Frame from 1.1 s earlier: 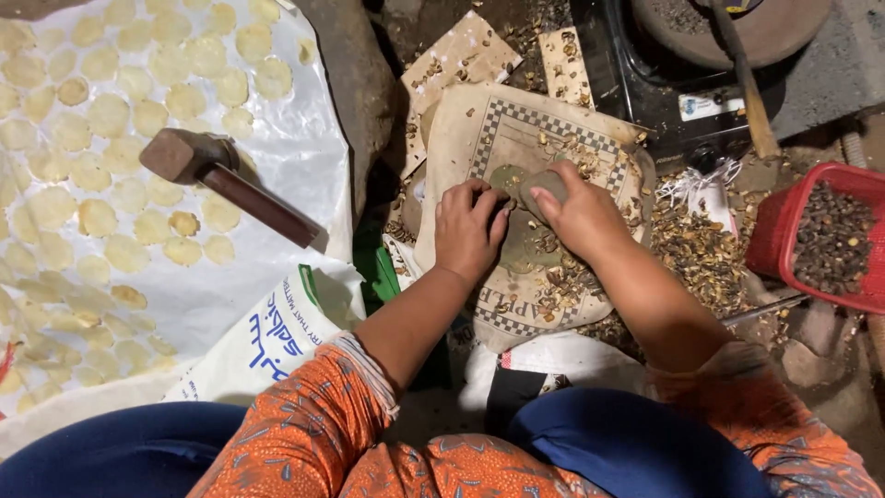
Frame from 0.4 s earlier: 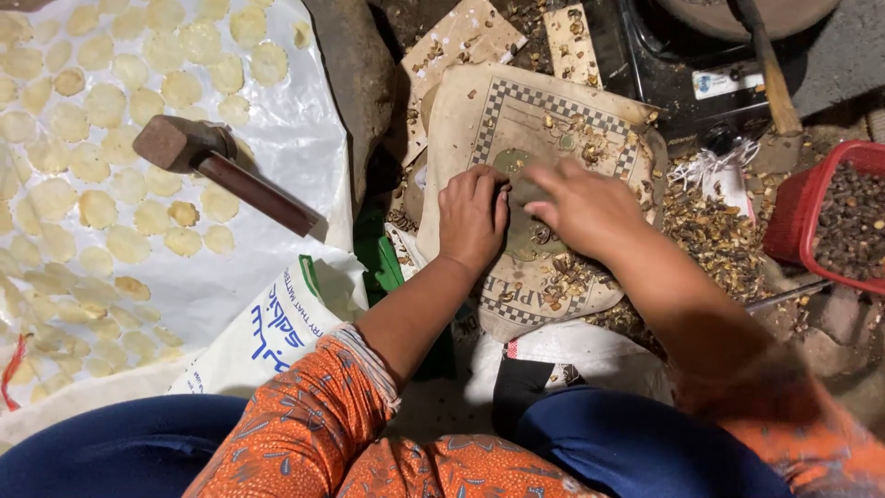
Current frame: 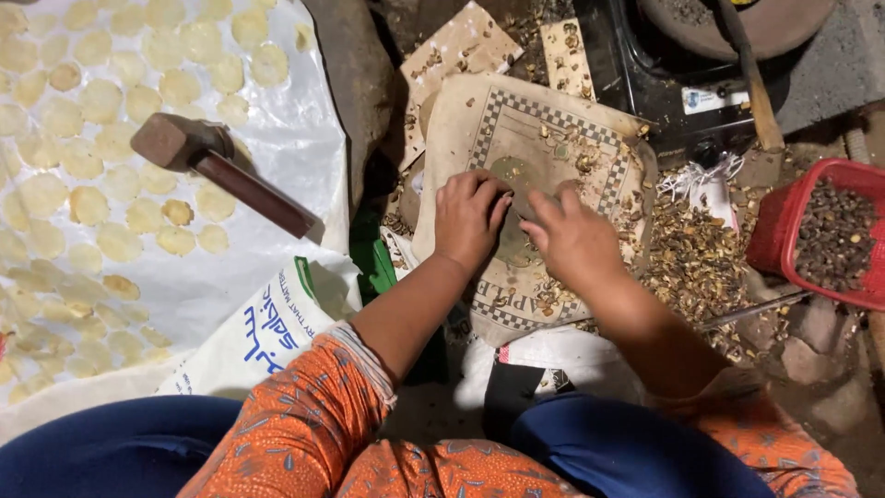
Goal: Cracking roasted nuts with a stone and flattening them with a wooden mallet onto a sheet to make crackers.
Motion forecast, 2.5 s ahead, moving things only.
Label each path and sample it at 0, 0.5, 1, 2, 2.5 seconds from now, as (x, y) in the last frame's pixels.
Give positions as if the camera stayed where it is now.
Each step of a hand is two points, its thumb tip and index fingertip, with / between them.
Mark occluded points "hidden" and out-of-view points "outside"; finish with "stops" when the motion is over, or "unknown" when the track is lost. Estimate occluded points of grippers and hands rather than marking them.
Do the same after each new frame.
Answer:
rounded grey pounding stone: (539, 206) (535, 198) (560, 193) (525, 199) (540, 215)
left hand: (509, 202)/(506, 189) (501, 205)/(505, 180) (514, 203)/(510, 185) (497, 215)/(488, 178) (506, 208)/(502, 190)
right hand: (525, 228)/(537, 193) (529, 218)/(538, 177) (547, 215)/(558, 180) (518, 212)/(528, 167) (532, 225)/(542, 188)

